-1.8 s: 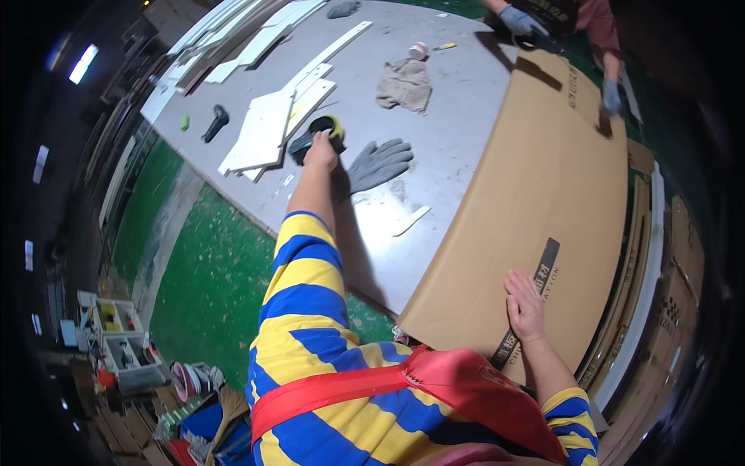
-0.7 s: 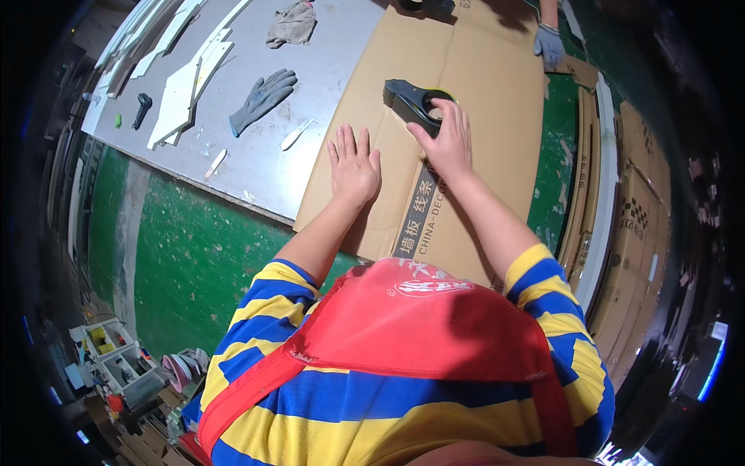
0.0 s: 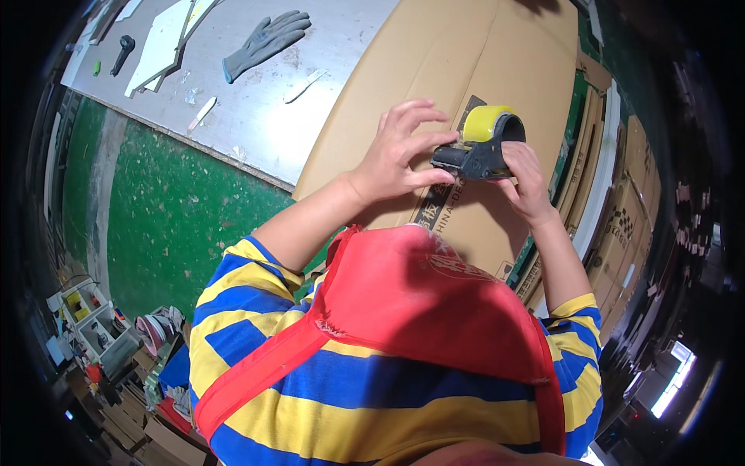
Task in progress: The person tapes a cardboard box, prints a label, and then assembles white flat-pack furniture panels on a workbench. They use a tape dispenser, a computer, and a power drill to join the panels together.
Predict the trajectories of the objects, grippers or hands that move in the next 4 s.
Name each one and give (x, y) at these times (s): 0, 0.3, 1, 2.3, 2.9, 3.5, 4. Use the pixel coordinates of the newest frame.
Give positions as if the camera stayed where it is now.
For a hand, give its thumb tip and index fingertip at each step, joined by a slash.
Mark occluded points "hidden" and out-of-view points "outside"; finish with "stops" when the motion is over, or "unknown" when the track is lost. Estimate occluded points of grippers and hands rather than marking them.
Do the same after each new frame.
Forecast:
black tape dispenser with yellowish tape roll: (483, 146) (486, 155) (473, 175) (569, 178) (590, 204) (570, 216) (530, 201)
left hand: (448, 185)/(452, 127) (444, 160)/(457, 124) (453, 175)/(457, 170) (340, 64)/(325, 77) (538, 207)/(545, 163) (541, 207)/(533, 189) (390, 113)/(377, 79)
right hand: (494, 177)/(496, 154) (499, 188)/(500, 163) (494, 206)/(499, 183) (572, 179)/(570, 180) (591, 207)/(592, 207) (570, 198)/(567, 211) (523, 214)/(547, 206)

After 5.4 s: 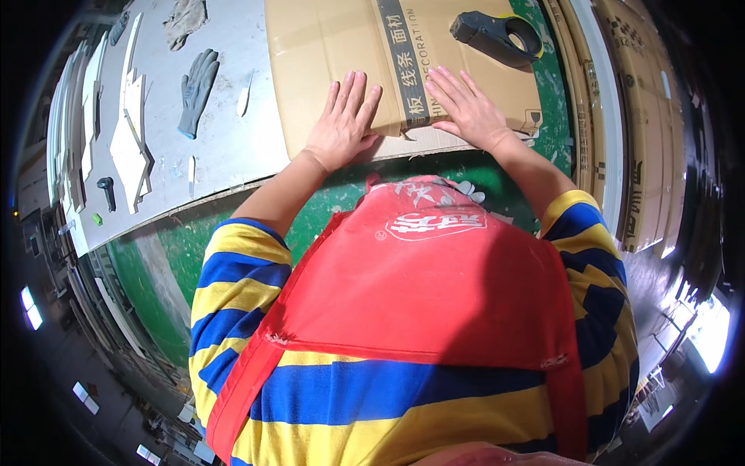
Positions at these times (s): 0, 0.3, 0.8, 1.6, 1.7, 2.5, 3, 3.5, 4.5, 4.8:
left hand: (375, 136)/(380, 86) (371, 134)/(387, 95) (453, 127)/(466, 81) (490, 112)/(515, 97) (491, 112)/(516, 96) (370, 140)/(403, 129) (327, 154)/(360, 142) (366, 148)/(390, 119) (329, 144)/(345, 115) (323, 147)/(335, 121)
right hand: (438, 126)/(429, 82) (477, 131)/(469, 85) (521, 129)/(522, 87) (518, 126)/(534, 112) (516, 137)/(527, 136) (505, 115)/(496, 129) (449, 119)/(451, 133) (423, 118)/(430, 134) (413, 119)/(416, 135) (407, 122)/(409, 131)

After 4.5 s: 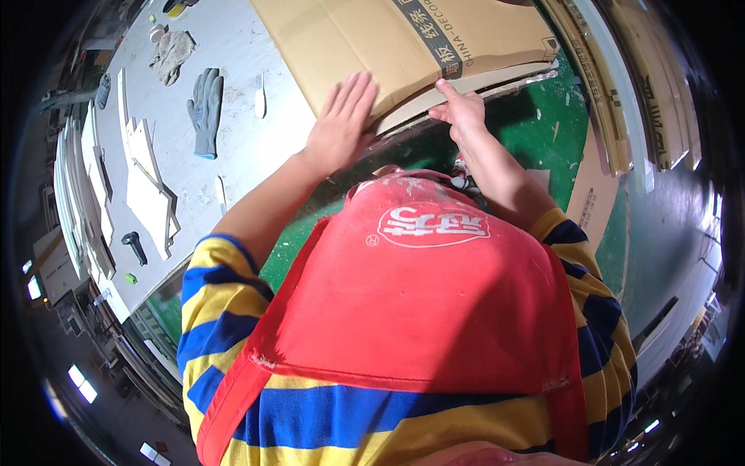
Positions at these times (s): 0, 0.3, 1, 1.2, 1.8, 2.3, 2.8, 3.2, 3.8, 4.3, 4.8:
left hand: (365, 120)/(374, 85) (359, 127)/(364, 95) (349, 143)/(350, 102) (343, 142)/(349, 97) (340, 139)/(353, 101) (348, 127)/(361, 91) (340, 145)/(370, 108) (346, 148)/(374, 124) (348, 148)/(371, 121) (346, 143)/(368, 118) (381, 129)/(407, 101)
right hand: (439, 78)/(445, 94) (434, 82)/(437, 93) (436, 83)/(434, 88) (436, 88)/(434, 93) (410, 93)/(426, 103) (395, 108)/(401, 116) (347, 144)/(348, 143) (357, 142)/(358, 142) (362, 130)/(360, 137) (432, 83)/(440, 97) (419, 94)/(431, 102)

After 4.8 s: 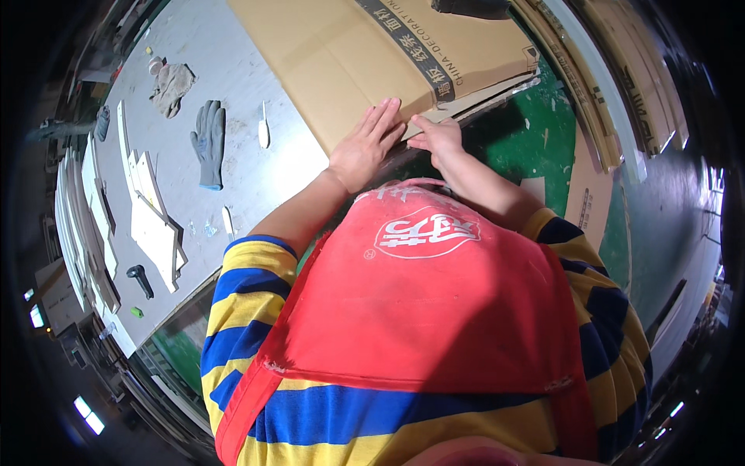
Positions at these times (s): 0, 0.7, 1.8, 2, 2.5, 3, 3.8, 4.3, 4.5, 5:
black tape dispenser with yellowish tape roll: (470, 7) (470, 7) (470, 7) (470, 7) (491, 3) (551, 80) (547, 97) (502, 82) (508, 94) (503, 110)
left hand: (383, 149)/(405, 121) (397, 134)/(417, 102) (461, 87)/(473, 56) (480, 78)/(485, 48) (487, 71)/(493, 49) (479, 70)/(488, 49) (471, 73)/(483, 51) (443, 85)/(454, 60) (442, 89)/(456, 63) (454, 93)/(480, 71)
right hand: (415, 115)/(426, 122) (469, 83)/(468, 92) (520, 63)/(507, 68) (526, 63)/(514, 71) (498, 4)/outside (549, 55)/(542, 54) (541, 85)/(542, 75) (492, 72)/(498, 52) (501, 89)/(506, 67) (497, 98)/(498, 81)

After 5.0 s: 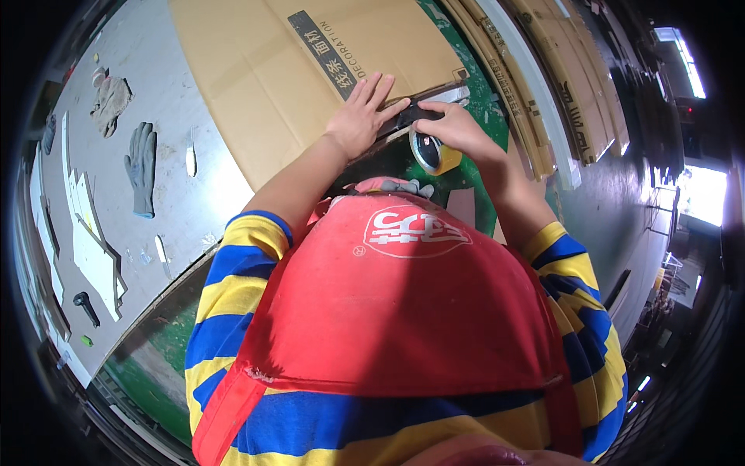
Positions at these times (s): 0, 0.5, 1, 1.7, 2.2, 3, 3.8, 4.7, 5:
black tape dispenser with yellowish tape roll: (426, 137) (403, 125) (378, 158) (378, 173) (332, 178) (335, 203) (367, 220) (285, 198) (301, 242)
left hand: (378, 120)/(407, 97) (325, 146)/(325, 117) (324, 143)/(327, 116) (340, 146)/(361, 125) (282, 182)/(287, 155) (291, 180)/(294, 160) (293, 180)/(311, 156) (278, 185)/(245, 155) (280, 189)/(261, 159)
right hand: (420, 126)/(425, 107) (391, 116)/(401, 90) (369, 155)/(377, 123) (365, 165)/(376, 141) (320, 173)/(345, 133) (328, 209)/(338, 172) (352, 210)/(367, 179) (272, 203)/(293, 159) (300, 249)/(310, 205)

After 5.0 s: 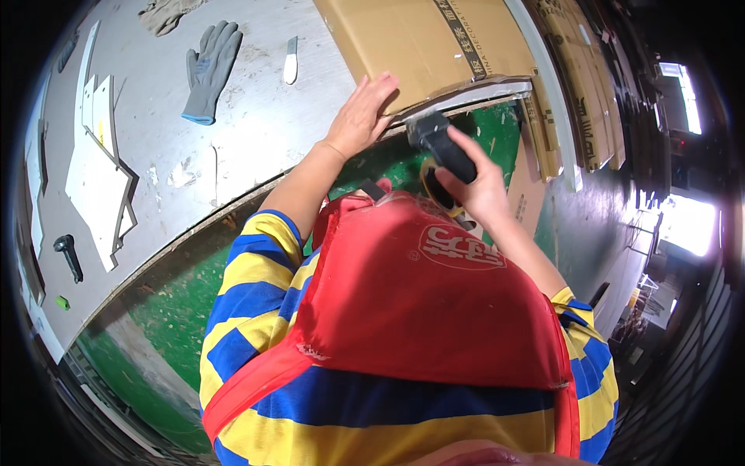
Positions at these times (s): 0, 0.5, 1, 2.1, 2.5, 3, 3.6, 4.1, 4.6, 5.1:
black tape dispenser with yellowish tape roll: (443, 158) (421, 132) (416, 156) (464, 186) (456, 118) (474, 115) (538, 64) (555, 67) (514, 85) (548, 75)
left hand: (387, 119)/(394, 80) (383, 115)/(378, 71) (375, 124)/(404, 115) (376, 149)/(371, 148) (323, 89)/(304, 81) (324, 108)/(315, 97) (536, 77)/(517, 79) (529, 45)/(525, 50) (343, 134)/(340, 138) (320, 101)/(316, 116)
right hand: (438, 167)/(451, 129) (412, 125)/(425, 95) (409, 154)/(415, 123) (474, 207)/(478, 191) (461, 138)/(466, 120) (490, 137)/(486, 122) (544, 77)/(545, 67) (562, 75)/(556, 74) (525, 87)/(517, 81) (559, 79)/(554, 73)

